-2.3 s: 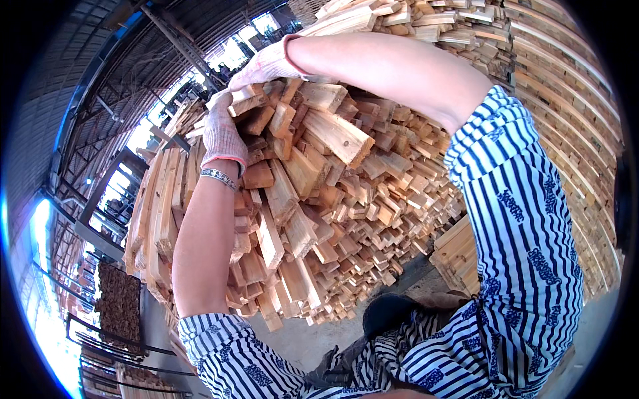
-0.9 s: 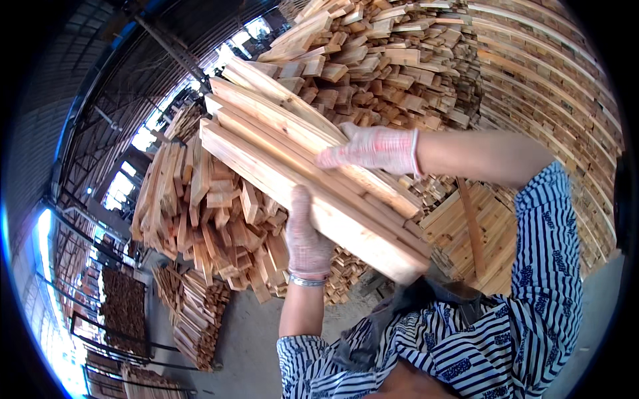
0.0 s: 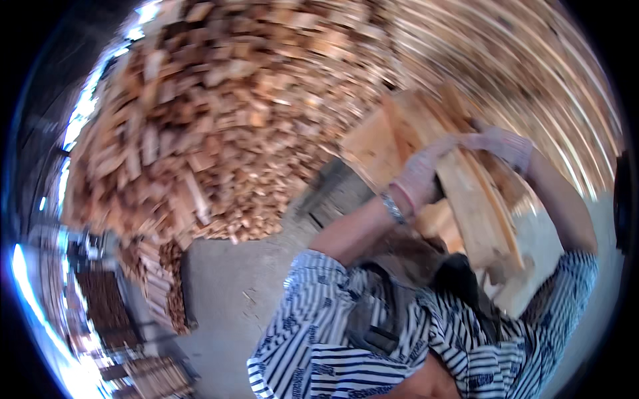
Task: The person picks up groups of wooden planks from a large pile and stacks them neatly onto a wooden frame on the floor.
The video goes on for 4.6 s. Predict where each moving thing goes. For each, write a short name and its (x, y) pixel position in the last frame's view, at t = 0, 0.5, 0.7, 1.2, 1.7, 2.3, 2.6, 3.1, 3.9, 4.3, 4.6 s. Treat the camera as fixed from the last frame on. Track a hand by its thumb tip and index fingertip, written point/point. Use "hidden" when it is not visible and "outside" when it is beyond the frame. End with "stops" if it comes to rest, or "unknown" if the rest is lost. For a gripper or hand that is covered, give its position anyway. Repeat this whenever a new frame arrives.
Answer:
bundle of wooden planks: (467, 190) (440, 215) (430, 225) (448, 235) (450, 208) (451, 207) (452, 202) (459, 213) (461, 216) (458, 213) (455, 208)
left hand: (441, 136)/(452, 137) (445, 180)/(450, 190) (442, 186)/(443, 195) (460, 215)/(456, 218) (452, 199)/(441, 196) (445, 208)/(427, 187) (445, 208)/(428, 196) (447, 207)/(428, 196) (435, 205)/(417, 188) (436, 206)/(430, 196) (443, 201)/(432, 196)
right hand: (452, 136)/(452, 116) (449, 173)/(443, 185) (445, 190)/(443, 200) (473, 215)/(477, 218) (472, 219)/(488, 220) (476, 215)/(488, 224) (460, 209)/(480, 212) (478, 225)/(493, 225) (500, 236)/(511, 241) (505, 237)/(506, 244) (474, 213)/(486, 216)

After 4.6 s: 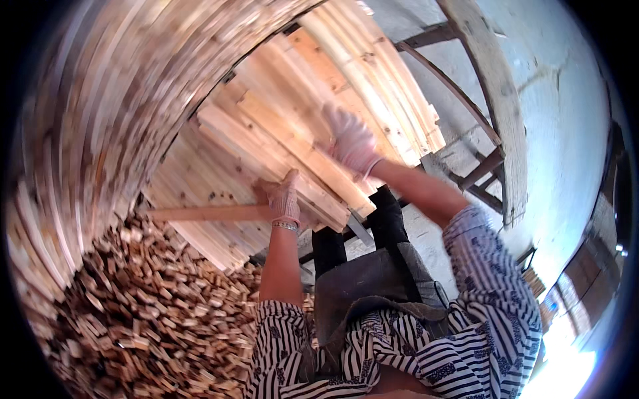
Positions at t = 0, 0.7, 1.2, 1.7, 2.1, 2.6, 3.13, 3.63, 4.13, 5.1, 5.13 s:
bundle of wooden planks: (305, 125) (327, 135) stops
thin reddish wooden plank: (215, 212) (183, 210) (201, 219) (193, 260) (241, 236) (176, 145) (248, 159) (223, 140) (229, 128) (218, 131) (218, 131)
pale wooden plank: (305, 152) (205, 211) (232, 235) (199, 282) (243, 250) (224, 171) (310, 114) (283, 89) (293, 68) (273, 82) (273, 82)
long wooden plank: (275, 168) (252, 278) (224, 277) (127, 286) (200, 255) (163, 258) (171, 175) (185, 153) (180, 157) (174, 161) (174, 161)
flat tan wooden plank: hidden (257, 284) (227, 282) (160, 312) (226, 276) (167, 269) hidden hidden hidden (200, 228) (201, 228)
left hand: (292, 173)/(281, 177) (278, 288)/(269, 278) (252, 291)/(242, 283) (220, 320)/(201, 298) (246, 262)/(255, 236) (202, 270)/(186, 245) (177, 170)/(167, 156) (188, 153)/(177, 138) (188, 160)/(171, 141) (203, 224)/(194, 222) (202, 222)/(194, 220)
right hand: (322, 134)/(334, 102) (222, 220)/(205, 203) (234, 251)/(228, 219) (227, 307)/(192, 271) (249, 263)/(230, 221) (271, 230)/(252, 174) (315, 119)/(300, 104) (278, 89)/(265, 84) (281, 74)/(275, 70) (355, 229)/(353, 210) (351, 230)/(349, 211)

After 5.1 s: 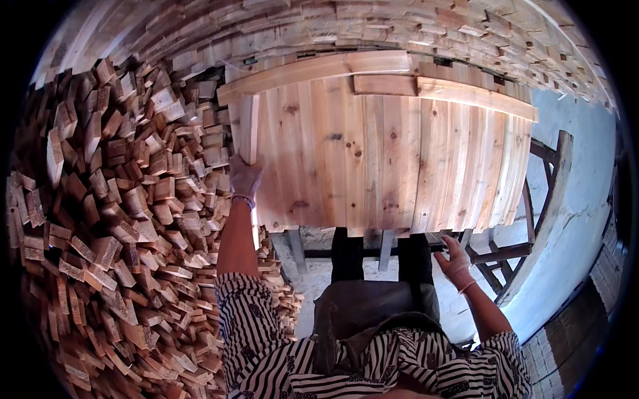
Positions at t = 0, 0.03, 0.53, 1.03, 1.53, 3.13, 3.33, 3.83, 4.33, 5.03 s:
flat tan wooden plank: (250, 165) (250, 165) (373, 198) (446, 257) (450, 231) (331, 249) (310, 274) (258, 386) outside outside
left hand: (258, 162)/(245, 154) (259, 159)/(246, 151) (388, 203)/(373, 181) (362, 235)/(357, 221) (364, 241)/(361, 230) (310, 246)/(324, 242) (314, 277)/(329, 268) (304, 379)/(284, 366) outside outside
right hand: (435, 255)/(441, 237) (433, 254)/(439, 236) (354, 235)/(376, 192) (447, 244)/(447, 243) (463, 224)/(451, 219) (400, 269)/(404, 245) (376, 296)/(365, 264) (325, 389)/(281, 382) outside unknown

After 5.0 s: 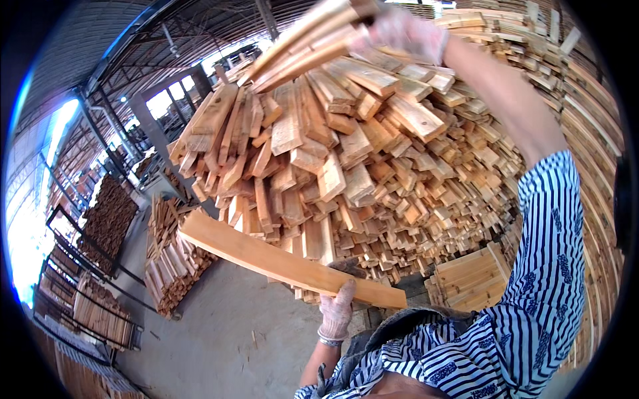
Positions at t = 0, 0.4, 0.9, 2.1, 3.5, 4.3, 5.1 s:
flat tan wooden plank: (292, 269) (325, 226) (308, 254) (512, 255) (458, 308) (456, 308) (462, 298)
small bunch of wooden planks: (310, 45) (343, 100) (330, 96) (530, 269) (485, 378) (473, 375) hidden
left hand: (361, 278)/(356, 263) (370, 253)/(364, 233) (357, 264)/(353, 245) (519, 315)/(523, 309) (464, 313)/(466, 311) (462, 303)/(461, 302) (362, 293)/(341, 288)
right hand: (361, 47)/(341, 21) (407, 148)/(377, 137) (366, 116)/(328, 72) (514, 319)/(527, 299) (482, 386)/(492, 375) (479, 382)/(483, 375) (452, 327)/(453, 307)

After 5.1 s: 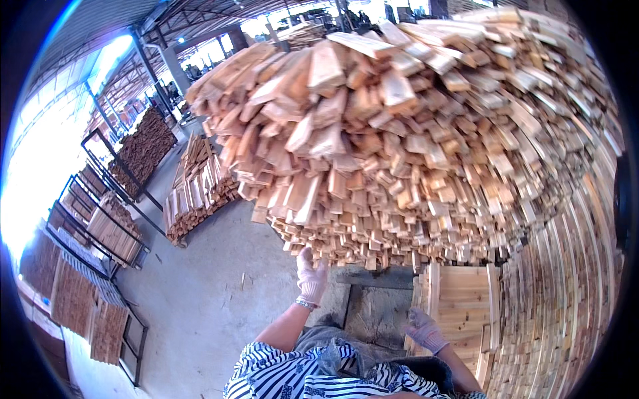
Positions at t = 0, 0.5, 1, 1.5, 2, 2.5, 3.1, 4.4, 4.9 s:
large bundle of wooden planks: (235, 85) (235, 85) (246, 81) (257, 63) (227, 80) (232, 112) (226, 154) (258, 157) (275, 176)
left hand: (322, 259)/(305, 249) (208, 112)/(186, 104) (241, 115)/(203, 85) (246, 93)/(218, 59) (232, 111)/(202, 80) (172, 130)/(187, 115) (162, 150)/(194, 138) (204, 153)/(236, 140) (215, 159)/(245, 159)
right hand: (401, 328)/(411, 308) (227, 130)/(207, 82) (253, 102)/(221, 69) (248, 74)/(243, 43) (238, 96)/(218, 58) (202, 97)/(211, 87) (188, 137)/(228, 115) (219, 179)/(267, 129) (267, 189)/(300, 162)

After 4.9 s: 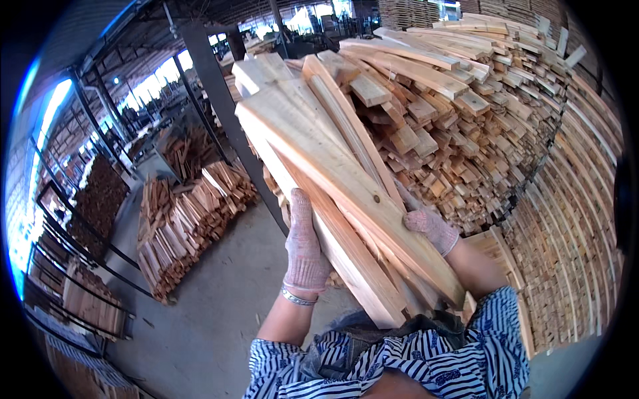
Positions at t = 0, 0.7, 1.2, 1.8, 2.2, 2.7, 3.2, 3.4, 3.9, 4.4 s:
large bundle of wooden planks: (344, 195) (495, 193) (522, 278) (499, 322) (513, 300) (500, 305) (502, 306) (503, 309) (494, 305) (515, 304)
left hand: (293, 185)/(310, 180) (492, 226)/(466, 154) (548, 243)/(543, 238) (513, 287)/(508, 295) (521, 276)/(517, 286) (508, 287)/(500, 296) (509, 287)/(499, 294) (506, 291)/(499, 296) (502, 288)/(494, 296) (512, 295)/(509, 291)
right hand: (401, 208)/(379, 173) (510, 271)/(502, 234) (551, 265)/(540, 261) (522, 297)/(509, 295) (534, 293)/(522, 292) (509, 308)/(499, 308) (516, 308)/(501, 311) (522, 307)/(508, 311) (512, 302)/(500, 301) (524, 308)/(524, 319)

